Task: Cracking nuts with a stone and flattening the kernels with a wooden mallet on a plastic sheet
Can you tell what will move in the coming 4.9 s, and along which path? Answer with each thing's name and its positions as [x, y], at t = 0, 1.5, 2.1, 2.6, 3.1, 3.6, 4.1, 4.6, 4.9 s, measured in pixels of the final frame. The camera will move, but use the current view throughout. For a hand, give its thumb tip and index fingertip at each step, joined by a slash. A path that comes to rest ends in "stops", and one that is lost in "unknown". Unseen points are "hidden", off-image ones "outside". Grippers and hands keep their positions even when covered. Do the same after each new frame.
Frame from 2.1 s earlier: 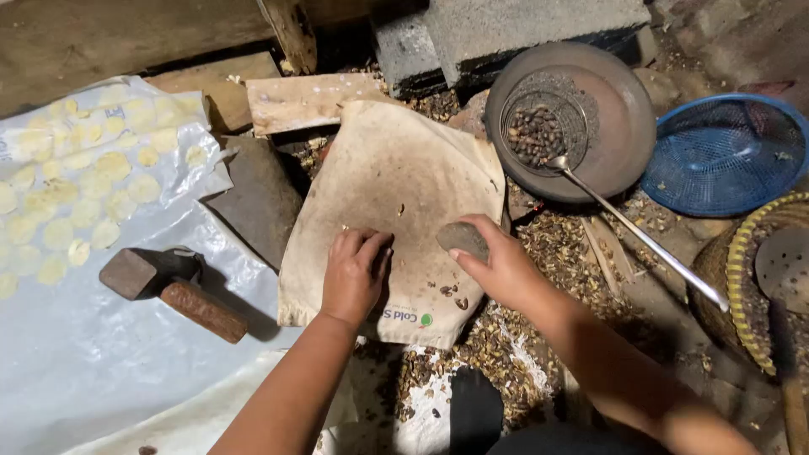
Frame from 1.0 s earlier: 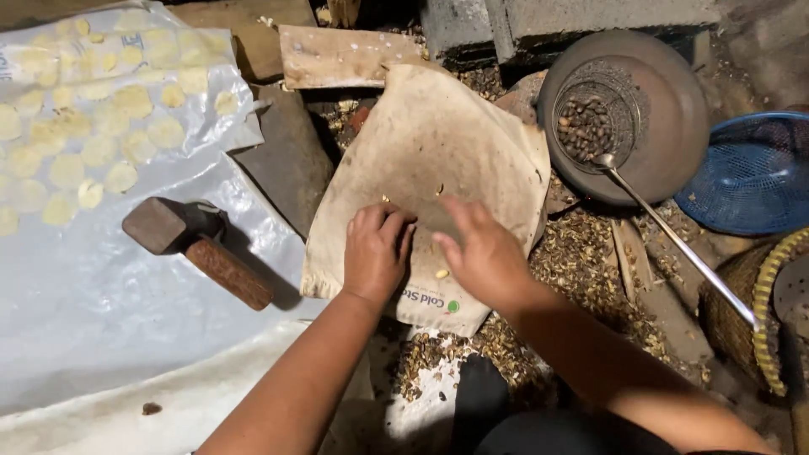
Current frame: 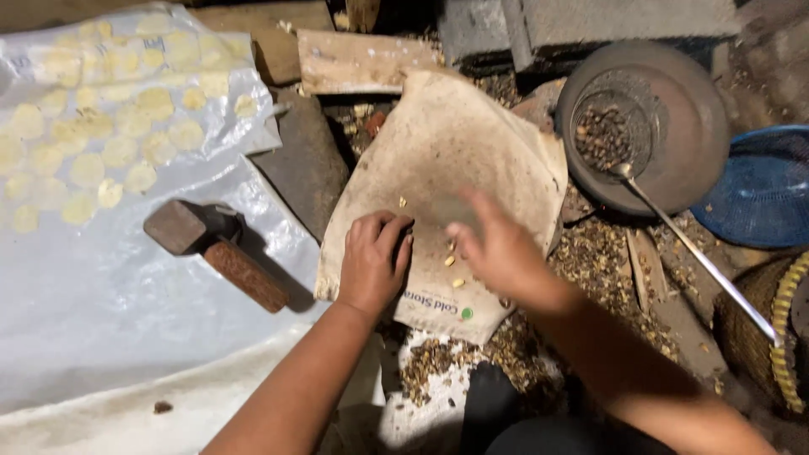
rounded grey stone: [454, 212] [446, 218] [445, 237] [433, 218] [440, 220] [429, 216] [425, 225] [485, 197] [485, 197]
left hand: [410, 240]/[410, 220] [404, 234]/[402, 221] [423, 235]/[409, 228] [398, 260]/[402, 250] [410, 235]/[403, 201] [424, 257]/[383, 208] [426, 260]/[382, 209] [427, 263]/[377, 204] [423, 247]/[413, 230]
right hand: [455, 228]/[461, 185] [439, 233]/[444, 198] [442, 257]/[446, 224] [430, 235]/[433, 200] [442, 241]/[442, 204] [425, 232]/[428, 197] [431, 246]/[415, 220] [436, 265]/[442, 269] [463, 238]/[457, 224]

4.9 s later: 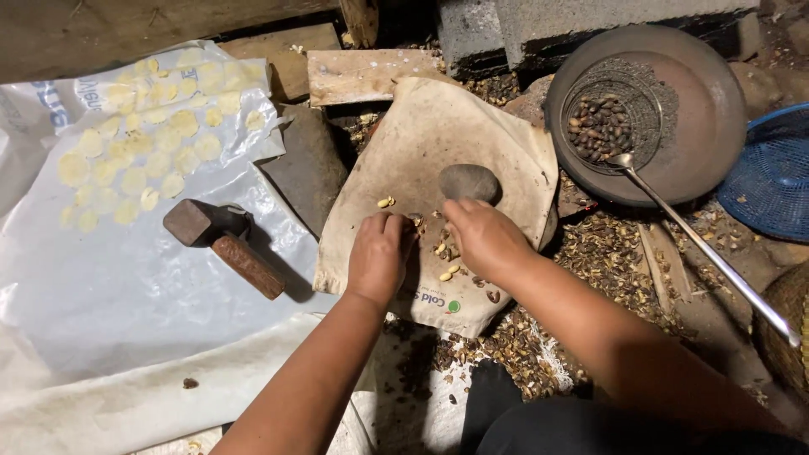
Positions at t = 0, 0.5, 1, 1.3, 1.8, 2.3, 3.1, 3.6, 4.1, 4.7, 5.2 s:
square-headed mallet with wooden handle: [220, 240] [220, 240] [220, 240] [220, 240] [220, 240] [220, 240] [220, 240] [220, 240] [188, 158] [166, 159] [137, 194]
handful of nuts with pale kernels: [442, 250] [448, 251] [449, 252] [440, 254] [425, 256] [410, 258] [350, 248] [78, 242] [165, 194] [109, 222] hidden
left hand: [415, 238]/[404, 222] [412, 236]/[418, 229] [386, 220]/[387, 211] [366, 213]/[374, 217] [396, 208]/[388, 206] [408, 242]/[417, 246] [358, 221]/[380, 215] [90, 231]/[113, 245] [200, 194]/[192, 192] [153, 220]/[145, 214] [178, 224]/[172, 221]
right hand: [453, 229]/[447, 215] [461, 245]/[459, 241] [445, 246]/[444, 245] [444, 245]/[450, 242] [464, 267]/[460, 265] [463, 269]/[460, 261] [564, 210]/[529, 199] [213, 267]/[249, 244] [178, 190]/[218, 185] [160, 184]/[199, 174] [119, 211]/[141, 190]

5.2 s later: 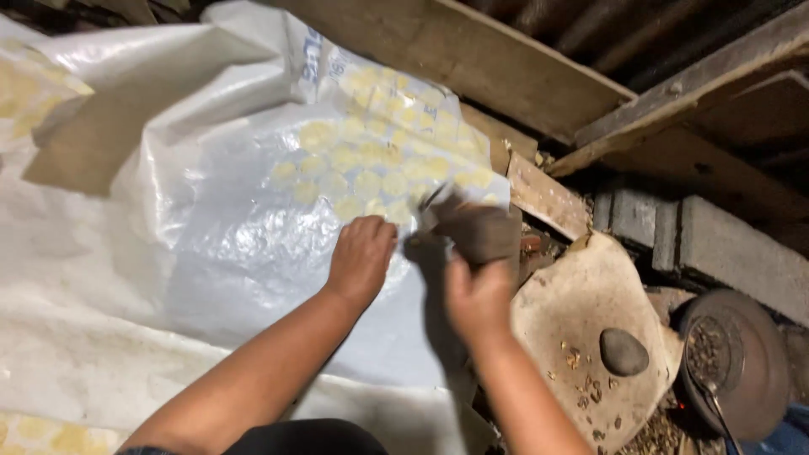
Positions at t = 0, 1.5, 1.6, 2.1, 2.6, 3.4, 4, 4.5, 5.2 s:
square-headed mallet with wooden handle: [474, 240] [420, 217] [427, 210] [467, 224] [419, 210] [395, 231] [414, 206] [375, 217] [332, 228]
left hand: [396, 243]/[393, 237] [344, 252]/[343, 239] [328, 252]/[336, 242] [376, 243]/[379, 208] [337, 261]/[341, 258] [333, 253]/[332, 247] [337, 244]/[339, 231] [304, 247]/[301, 231] [248, 239]/[243, 207]
right hand: [445, 242]/[457, 229] [410, 239]/[434, 237] [412, 234]/[439, 230] [438, 247]/[441, 243] [409, 235]/[431, 238] [384, 256]/[410, 254] [388, 228]/[409, 221] [360, 245]/[390, 236] [329, 254]/[354, 251]

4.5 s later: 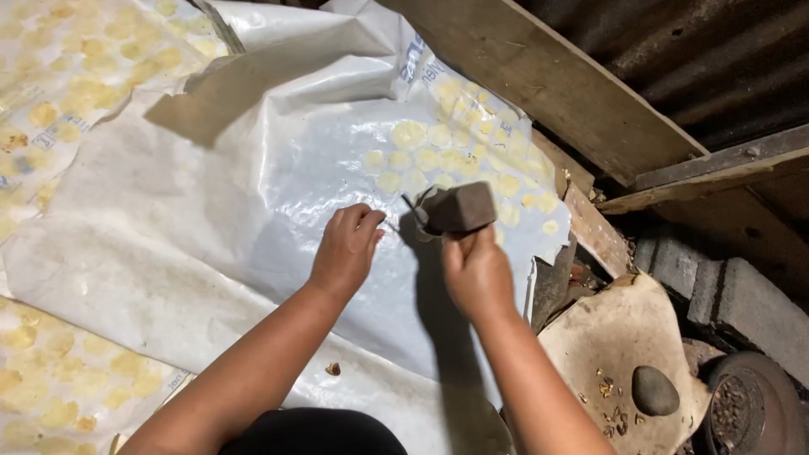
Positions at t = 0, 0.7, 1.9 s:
square-headed mallet with wooden handle: [459, 217] [411, 220] [425, 196]
left hand: [383, 232]/[383, 217] [335, 215]/[338, 185] [335, 207]/[350, 179]
right hand: [443, 240]/[468, 238] [407, 244]/[426, 246] [418, 222]/[444, 223]

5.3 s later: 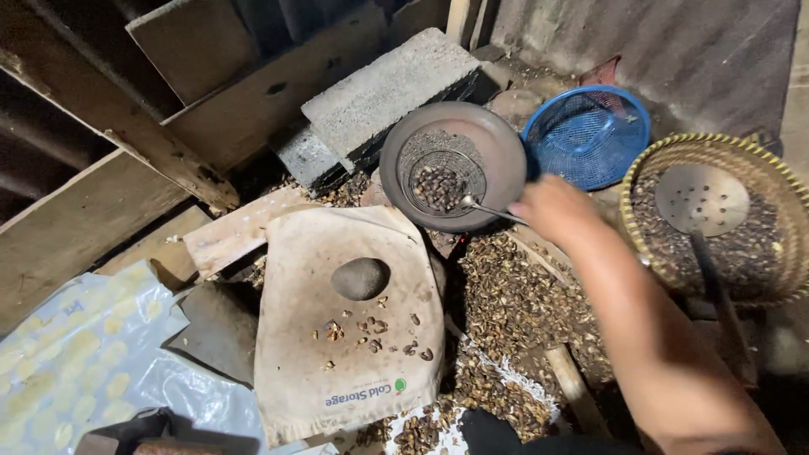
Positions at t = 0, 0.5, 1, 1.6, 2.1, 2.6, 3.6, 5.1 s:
rounded grey stone: [360, 278] [360, 278] [360, 278] [360, 278] [386, 298] [359, 308] [340, 310] [319, 335]
handful of nuts with pale kernels: hidden hidden [435, 187] [396, 255] [360, 318] [339, 324] [333, 337] hidden
right hand: [514, 208]/[528, 209] [415, 184]/[432, 180] [435, 174]/[428, 174] [360, 318]/[356, 308] [387, 316]/[376, 285] [352, 323]/[350, 292] [329, 328]/[332, 297] [319, 345]/[311, 314]

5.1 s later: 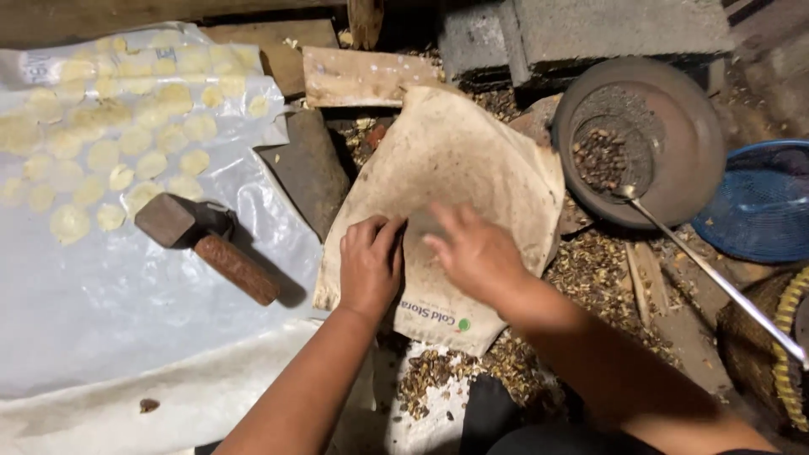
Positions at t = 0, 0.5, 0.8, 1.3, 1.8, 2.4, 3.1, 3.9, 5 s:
rounded grey stone: [430, 230] [437, 235] [419, 233] [430, 224] [416, 230] [434, 219] [496, 187] stops
handful of nuts with pale kernels: hidden [433, 250] [433, 250] [433, 250] [433, 250] [433, 250] [433, 250] [431, 257] [384, 280]
left hand: [401, 241]/[405, 219] [419, 234]/[406, 231] [397, 251]/[395, 228] [393, 240]/[403, 218] [428, 275]/[388, 212] [427, 296]/[393, 218] [427, 233]/[414, 229] [412, 283]/[403, 270] [399, 261]/[410, 266]
right hand: [426, 240]/[431, 204] [439, 250]/[436, 221] [421, 252]/[410, 215] [426, 244]/[429, 212] [417, 249]/[408, 217] [429, 232]/[428, 198] [466, 265]/[471, 254] [467, 244]/[481, 255] [421, 255]/[412, 248]

